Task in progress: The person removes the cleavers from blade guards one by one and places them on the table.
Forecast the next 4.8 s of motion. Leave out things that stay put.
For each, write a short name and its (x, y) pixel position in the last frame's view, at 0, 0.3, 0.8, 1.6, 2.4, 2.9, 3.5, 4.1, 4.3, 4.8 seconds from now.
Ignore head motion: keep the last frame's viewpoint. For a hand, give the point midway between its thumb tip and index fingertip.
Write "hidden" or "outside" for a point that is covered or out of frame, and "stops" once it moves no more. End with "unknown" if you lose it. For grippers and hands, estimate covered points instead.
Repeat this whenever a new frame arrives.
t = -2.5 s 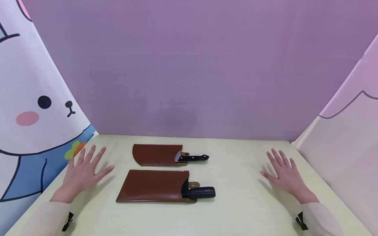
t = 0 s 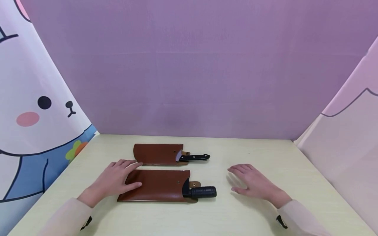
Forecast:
left hand: (140, 174) (145, 176) (152, 181) (161, 186) stops
right hand: (229, 179) (224, 183) (215, 189) (201, 192) (197, 195) (196, 195) (196, 195) (196, 194) stops

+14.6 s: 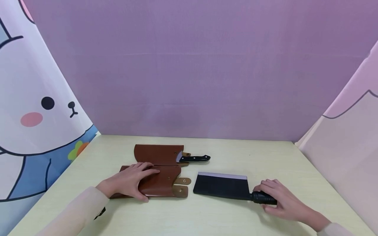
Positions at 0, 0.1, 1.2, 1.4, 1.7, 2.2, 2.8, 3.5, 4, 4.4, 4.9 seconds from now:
left hand: (153, 185) (153, 185) (154, 185) (155, 185) (155, 185) (155, 186) (155, 186) (155, 185) (154, 178) (156, 172) (158, 166)
right hand: (257, 199) (257, 199) (257, 196) (257, 195) (256, 193) (256, 193) (256, 192) (255, 192) (253, 183) (244, 178) (228, 175)

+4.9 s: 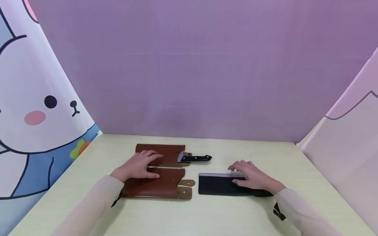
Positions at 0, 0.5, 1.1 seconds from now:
left hand: (160, 166) (162, 161) (163, 155)
right hand: (230, 176) (217, 168) (206, 158)

